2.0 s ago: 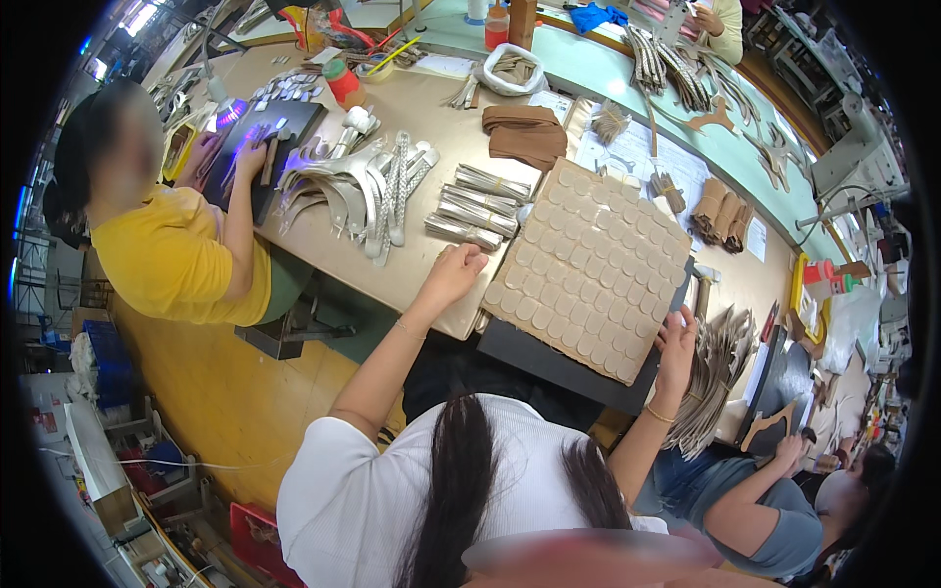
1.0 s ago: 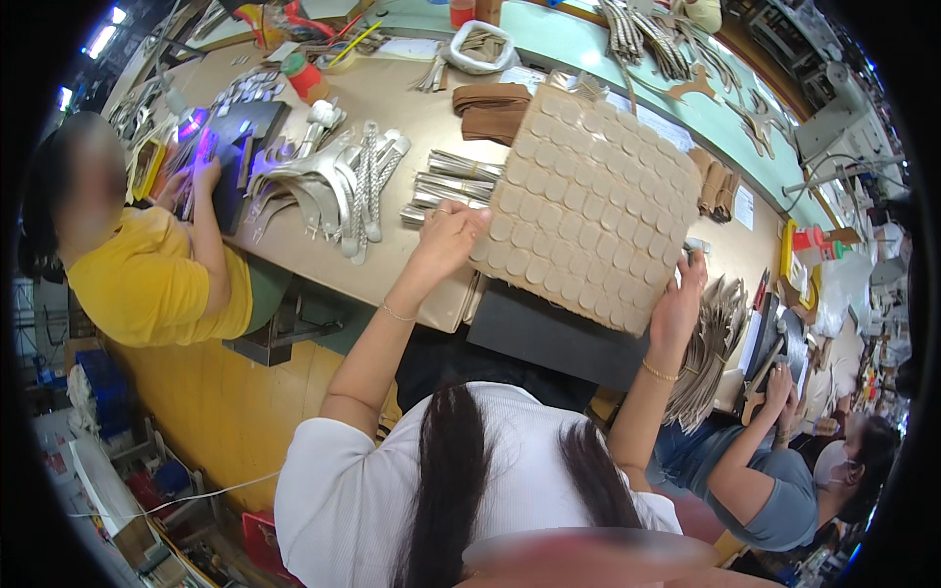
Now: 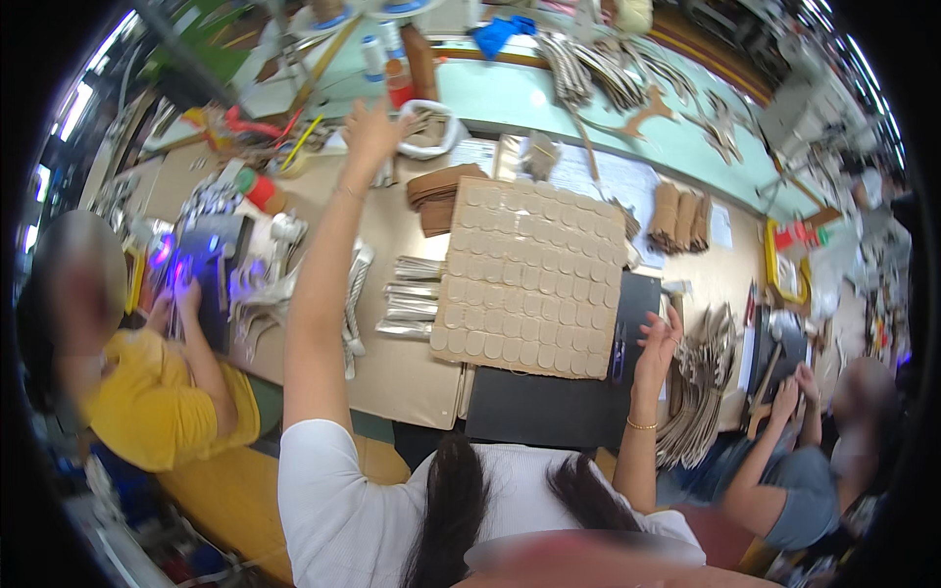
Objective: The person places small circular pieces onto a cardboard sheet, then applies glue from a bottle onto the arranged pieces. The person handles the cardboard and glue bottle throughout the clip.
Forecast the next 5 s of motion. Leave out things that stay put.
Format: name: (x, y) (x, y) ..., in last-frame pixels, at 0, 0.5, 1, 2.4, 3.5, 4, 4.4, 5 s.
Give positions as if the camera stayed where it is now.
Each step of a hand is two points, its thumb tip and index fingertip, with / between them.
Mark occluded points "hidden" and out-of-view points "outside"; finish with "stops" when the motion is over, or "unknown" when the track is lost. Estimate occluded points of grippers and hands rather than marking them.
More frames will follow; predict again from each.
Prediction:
cardboard sheet with rows of oval pieces: (532, 276) (532, 276) (532, 276) (508, 290) (527, 340) (527, 333) (527, 338) (522, 330)
orange glue bottle with red label: (400, 88) (395, 90) (357, 98) (711, 363) (708, 335) (698, 347) (683, 330) (690, 314)
left hand: (408, 117)/(378, 97) (392, 73)/(380, 62) (355, 83)/(325, 69) (423, 218)/(442, 217) (430, 306)/(447, 299) (417, 297)/(425, 283) (431, 301)/(440, 287) (420, 305)/(427, 295)
right hand: (659, 320)/(666, 308) (623, 306)/(631, 289) (633, 308)/(643, 290) (753, 373)/(730, 331) (727, 343)/(729, 306) (703, 353)/(712, 313) (696, 339)/(705, 296) (720, 315)/(706, 292)

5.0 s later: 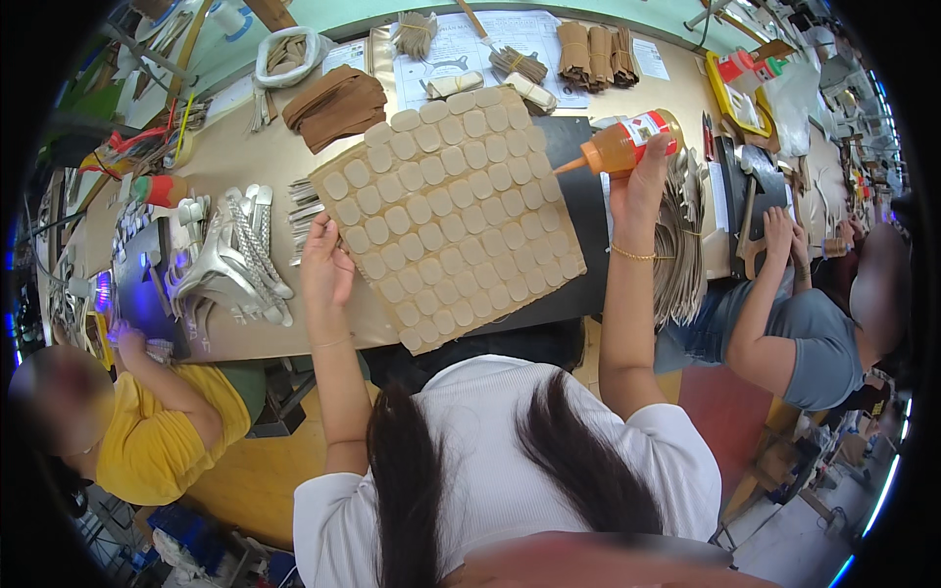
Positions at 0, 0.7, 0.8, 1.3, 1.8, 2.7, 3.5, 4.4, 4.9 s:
orange glue bottle with red label: (629, 144) (626, 136) (625, 135) (608, 119) (591, 116) (607, 135) (609, 141) (620, 153) (596, 160)
right hand: (667, 137)/(644, 119) (658, 119)/(639, 113) (657, 117)/(639, 112) (607, 108)/(623, 99) (577, 108)/(605, 97) (608, 125)/(625, 115) (604, 135)/(629, 121) (617, 141)/(642, 130) (581, 153)/(607, 139)

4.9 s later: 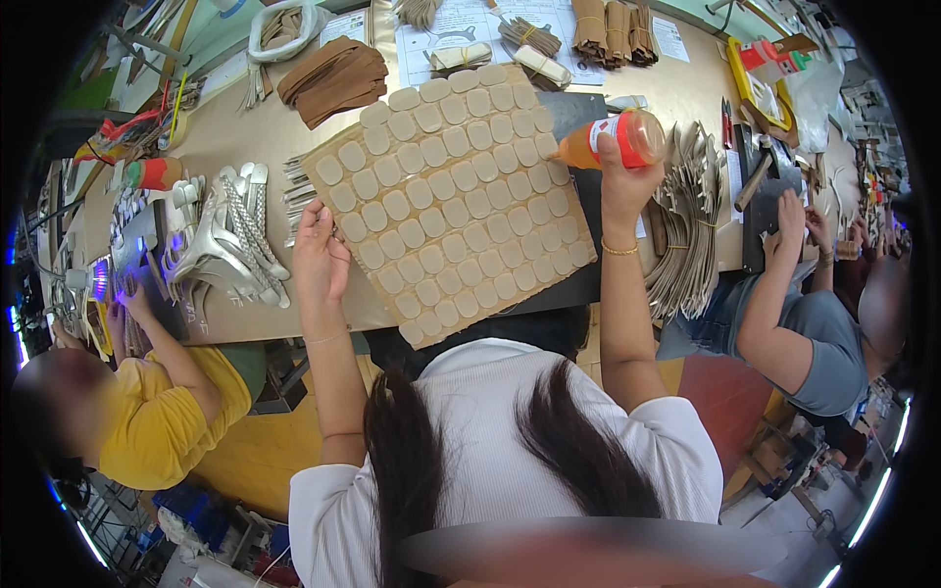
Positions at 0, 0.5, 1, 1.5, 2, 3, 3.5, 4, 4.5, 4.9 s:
orange glue bottle with red label: (612, 143) (647, 157) (618, 153) (640, 168) (625, 172) (625, 186) (613, 160) (641, 166) (672, 162) (638, 120)
right hand: (597, 134)/(625, 120) (660, 144)/(669, 137) (609, 144)/(634, 131) (634, 160)/(662, 145) (612, 165)/(639, 151) (609, 177)/(641, 165) (599, 156)/(626, 139) (639, 162)/(663, 150) (707, 171)/(690, 144) (660, 124)/(663, 98)

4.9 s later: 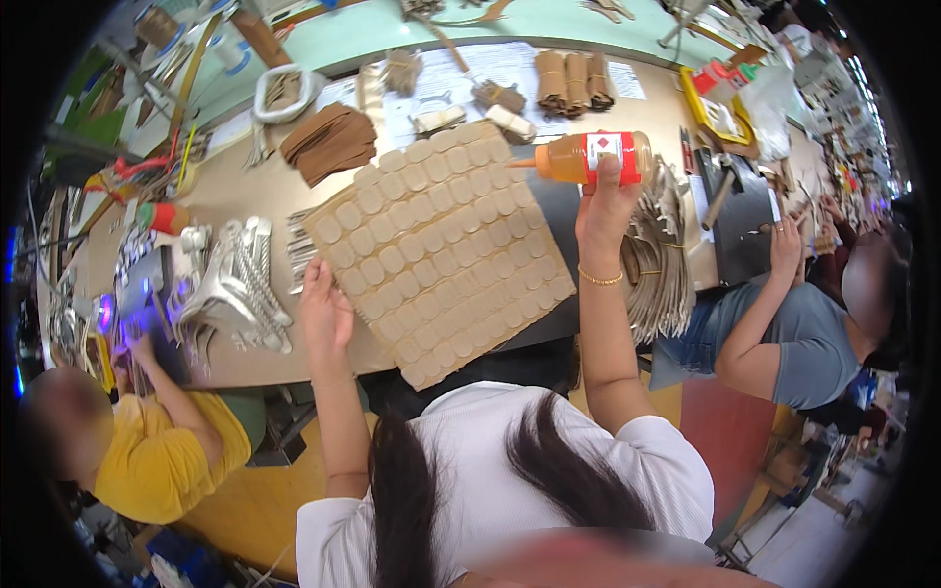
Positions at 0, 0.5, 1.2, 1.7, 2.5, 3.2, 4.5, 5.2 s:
orange glue bottle with red label: (591, 159) (522, 89) (521, 83) (537, 86) (545, 79) (506, 89) (486, 90) (481, 93)
right hand: (609, 158)/(613, 135) (500, 91)/(522, 74) (495, 86)/(523, 66) (513, 85)/(537, 67) (532, 73)/(553, 65) (478, 91)/(502, 69) (459, 97)/(484, 73) (451, 100)/(480, 69)

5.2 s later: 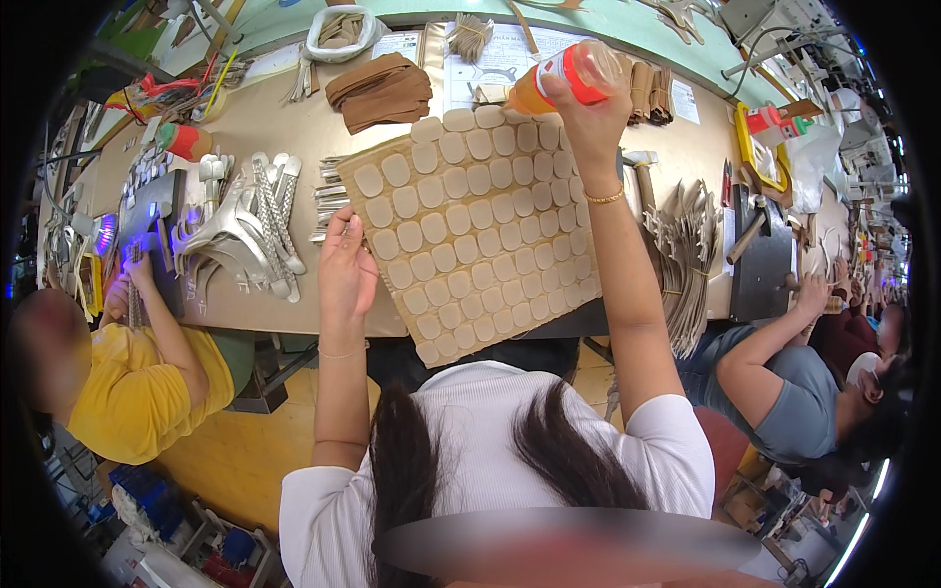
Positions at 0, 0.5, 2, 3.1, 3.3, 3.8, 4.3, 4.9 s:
orange glue bottle with red label: (566, 79) (566, 74) (544, 76) (523, 80) (521, 81) (542, 72) (538, 72) (517, 79)
right hand: (537, 78)/(569, 56) (534, 81)/(568, 56) (515, 78)/(549, 48) (488, 93)/(523, 55) (486, 97)/(521, 57) (521, 68)/(552, 43) (525, 68)/(542, 46) (485, 88)/(519, 49)

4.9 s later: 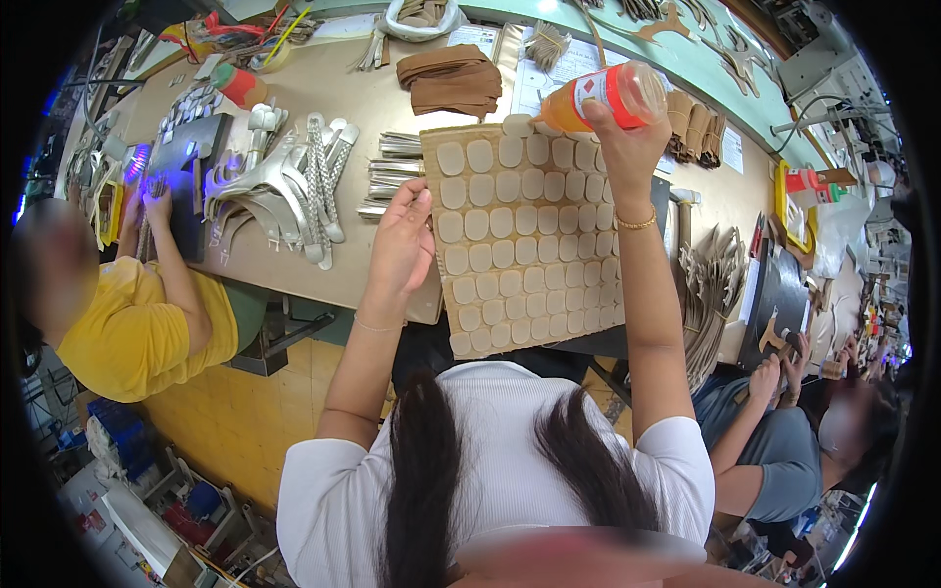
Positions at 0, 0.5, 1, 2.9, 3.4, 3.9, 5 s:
orange glue bottle with red label: (603, 100) (604, 97) (581, 100) outside outside (771, 403) (719, 290)
right hand: (573, 101)/(609, 72) (573, 102)/(612, 71) (545, 106)/(585, 69) outside/(804, 587) (781, 580)/(821, 552) (772, 467)/(785, 372) (751, 321)/(734, 261)

